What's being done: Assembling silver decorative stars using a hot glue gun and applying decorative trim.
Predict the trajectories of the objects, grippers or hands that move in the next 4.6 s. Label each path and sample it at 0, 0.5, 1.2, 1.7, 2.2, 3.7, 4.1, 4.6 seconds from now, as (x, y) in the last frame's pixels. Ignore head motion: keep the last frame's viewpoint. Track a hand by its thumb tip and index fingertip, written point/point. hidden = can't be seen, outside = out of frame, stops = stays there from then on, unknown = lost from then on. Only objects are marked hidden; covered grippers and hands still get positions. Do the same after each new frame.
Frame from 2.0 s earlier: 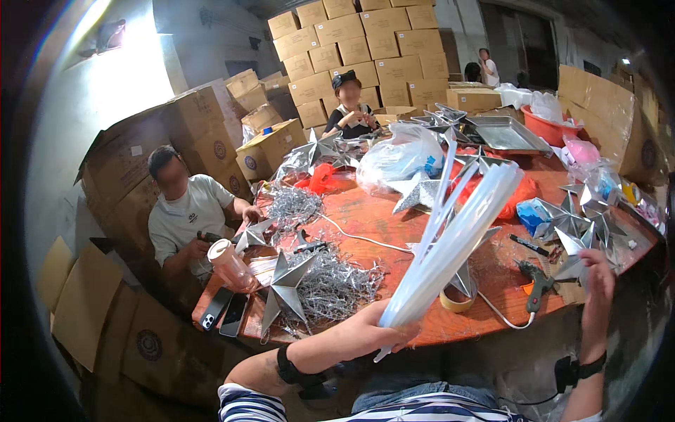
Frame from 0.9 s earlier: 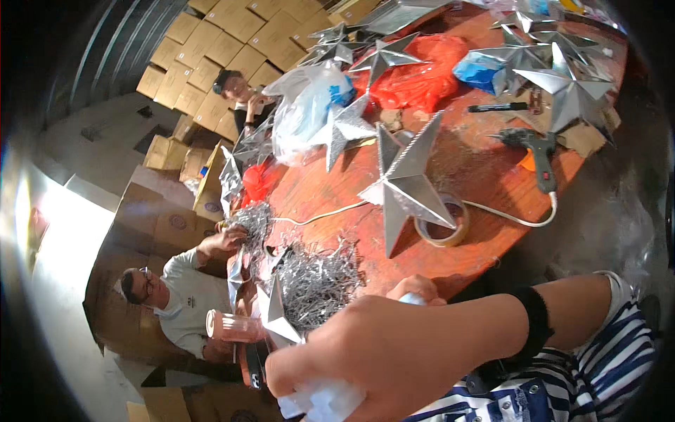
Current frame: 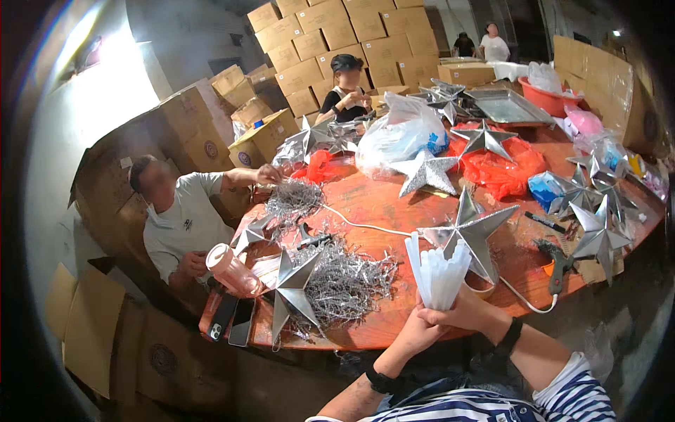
bundle of translucent glue sticks: (438, 276) (388, 294) (583, 187) (546, 182) (536, 193) (535, 214) (550, 220) (550, 220)
left hand: (448, 321)/(446, 300) (444, 327)/(443, 310) (436, 318)/(441, 317) (447, 319)/(444, 317) (457, 322)/(456, 314) (447, 297)/(451, 295) (442, 310)/(444, 299) (418, 346)/(423, 346)
right hand: (421, 314)/(419, 298) (422, 321)/(419, 290) (579, 206)/(584, 201) (554, 220)/(557, 215) (559, 218)/(566, 208) (571, 225)/(571, 208) (576, 218)/(577, 215) (597, 216)/(599, 211)

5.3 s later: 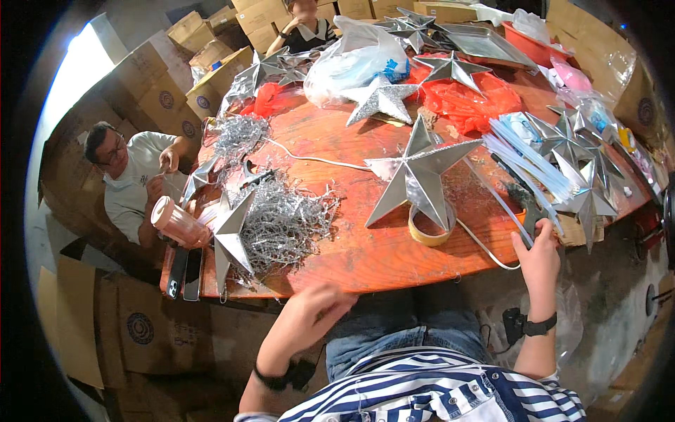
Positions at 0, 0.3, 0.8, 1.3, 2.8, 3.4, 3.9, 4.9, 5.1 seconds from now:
single translucent glue stick: (501, 200) (538, 203) (599, 269) (598, 291) (590, 222) (565, 273) (557, 292) (623, 203) (562, 160)
dark green hot glue gun: (529, 209) (545, 198) (565, 207) (565, 209) (489, 160) (448, 149) (446, 199) (435, 199) (445, 203)
large shiny silver star: (413, 167) (411, 166) (432, 204) (438, 209) (402, 208) stops
left hand: (343, 309)/(348, 296) (382, 218)/(377, 186) (394, 265)/(389, 223) (421, 249)/(404, 224) (494, 235)/(491, 217) (443, 208)/(457, 194) (446, 268)/(443, 224) (408, 227)/(455, 227) (413, 223)/(456, 235)
right hand: (518, 234)/(539, 224) (538, 237)/(552, 222) (549, 240)/(552, 218) (553, 245)/(553, 225) (492, 232)/(504, 194) (589, 267)/(551, 205) (547, 270)/(541, 263) (560, 217)/(543, 196) (525, 214)/(530, 195)

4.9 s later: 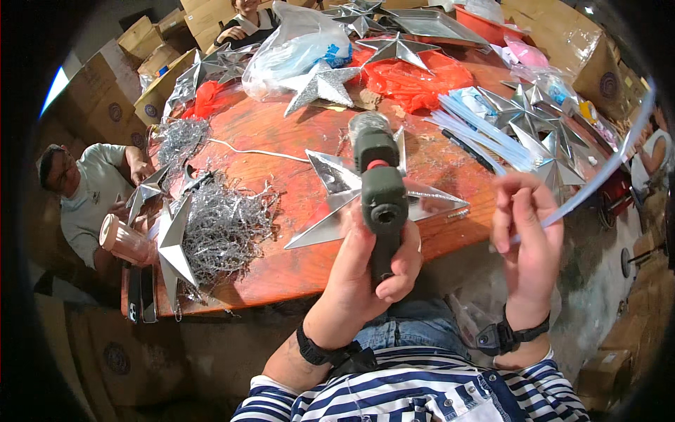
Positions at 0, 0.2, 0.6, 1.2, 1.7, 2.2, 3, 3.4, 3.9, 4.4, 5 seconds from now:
single translucent glue stick: (606, 171) (528, 130) (492, 149) (442, 176) stops
dark green hot glue gun: (380, 185) (390, 186) (425, 199) (509, 194) (455, 193) (442, 212) (444, 234) (444, 248) (470, 304) (480, 280) (489, 187)
large shiny silver star: (353, 195) (353, 195) (353, 195) (353, 195) (375, 202) (374, 205) (371, 205) (369, 203) (370, 202) (368, 197) (378, 204)
left hand: (347, 221)/(408, 215) (356, 215)/(411, 223) (398, 223)/(432, 218) (367, 251)/(367, 226) (316, 259)/(295, 239) (311, 259)/(292, 237) (307, 257)/(291, 237) (300, 252)/(288, 235) (301, 252)/(287, 234) (300, 247)/(288, 230) (259, 227)/(256, 217)
right hand: (534, 191)/(511, 170) (490, 193)/(493, 172) (476, 230)/(493, 189) (533, 245)/(486, 196) (473, 233)/(461, 206) (473, 257)/(465, 219) (463, 266)/(464, 244) (472, 286)/(466, 256) (511, 351)/(485, 286) (524, 291)/(493, 257) (499, 175)/(492, 192)

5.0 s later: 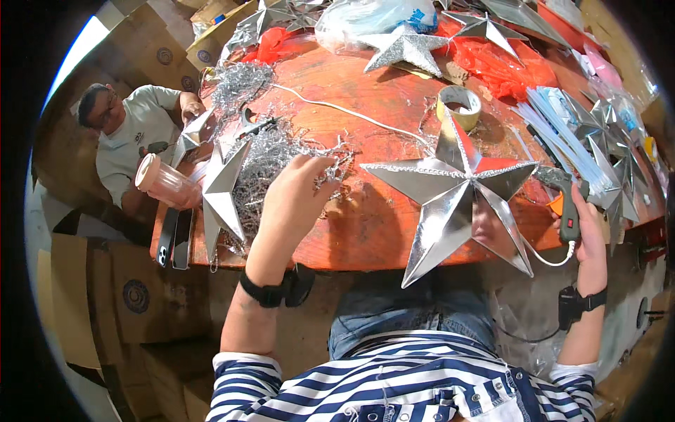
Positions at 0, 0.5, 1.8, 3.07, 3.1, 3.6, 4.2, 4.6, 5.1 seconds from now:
silver beaded trim strip: hidden hidden (547, 223) (515, 221) (514, 223) (525, 244) (545, 252) (527, 240) (507, 247)
left hand: (330, 179)/(328, 169) (302, 109)/(289, 104) (507, 214)/(532, 202) (462, 194)/(461, 187) (465, 200)/(462, 194) (483, 209)/(493, 168) (493, 232)/(495, 222) (469, 195)/(471, 192) (458, 194)/(455, 185)
right hand: (576, 185)/(565, 200) (627, 220)/(606, 244) (565, 249)/(543, 234) (555, 256)/(551, 258) (553, 256)/(549, 259) (554, 267)/(558, 270) (584, 265)/(580, 276) (566, 273)/(564, 283) (542, 298)/(544, 304)

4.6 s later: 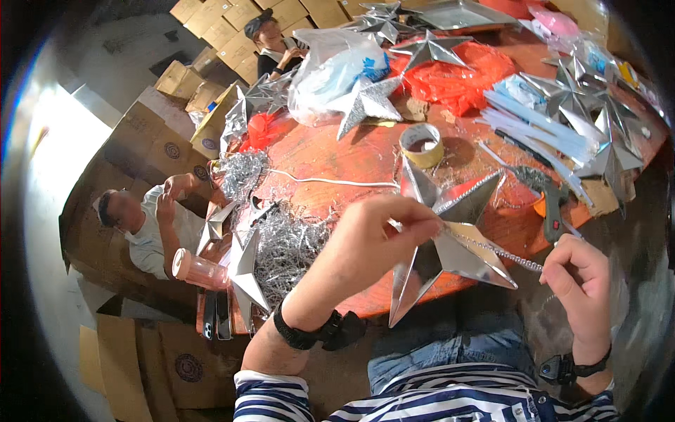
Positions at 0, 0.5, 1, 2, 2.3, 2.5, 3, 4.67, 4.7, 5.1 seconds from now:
dark green hot glue gun: (545, 192) (545, 192) (545, 192) (545, 192) (545, 192) (545, 192) (545, 192) (525, 221) (511, 231) (493, 245)
large shiny silver star: (438, 222) (438, 222) (438, 222) (448, 216) (447, 215) (441, 214) (426, 213) (427, 209) (427, 209) (436, 207)
silver beaded trim strip: (493, 249) (466, 277) (457, 270) (438, 261) (438, 262) (438, 263) (447, 264) (383, 233) stops
left hand: (425, 229)/(429, 224) (419, 229)/(415, 223) (419, 213)/(411, 212) (420, 210)/(414, 207) (419, 211)/(415, 207) (418, 208)/(414, 197) (371, 192)/(368, 174) (402, 289)/(406, 291) (410, 294)/(410, 295) (323, 273)/(316, 267)
right hand: (547, 265)/(551, 275) (533, 297)/(540, 301) (519, 285)/(524, 287) (523, 284)/(535, 296) (523, 291)/(534, 301) (523, 293)/(529, 300) (529, 282)/(532, 281) (550, 273)/(537, 221) (525, 293)/(526, 227) (507, 319)/(517, 233)

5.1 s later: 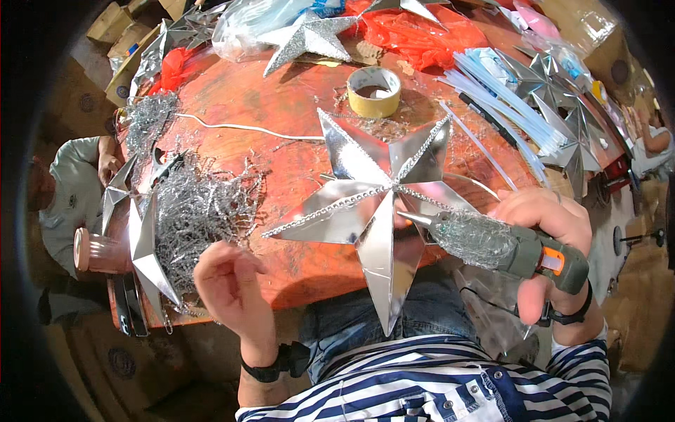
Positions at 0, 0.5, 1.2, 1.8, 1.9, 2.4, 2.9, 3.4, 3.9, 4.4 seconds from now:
dark green hot glue gun: (504, 248) (490, 217) (493, 275) (487, 325) (482, 338) (482, 321) (480, 320) (534, 243) (513, 150) (517, 138)
left hand: (243, 258)/(233, 251) (225, 255)/(225, 247) (226, 247)/(204, 227) (231, 242)/(213, 226) (229, 242)/(211, 226) (228, 242)/(211, 224) (222, 241)/(215, 220) (233, 240)/(225, 226) (293, 239)/(278, 211) (257, 263)/(253, 247)
right hand: (500, 327)/(511, 228) (489, 294)/(505, 213) (496, 356)/(513, 248) (477, 353)/(507, 292) (474, 354)/(502, 302) (478, 383)/(499, 299) (479, 377)/(509, 293) (553, 302)/(543, 230) (508, 164)/(519, 146) (524, 155)/(518, 152)

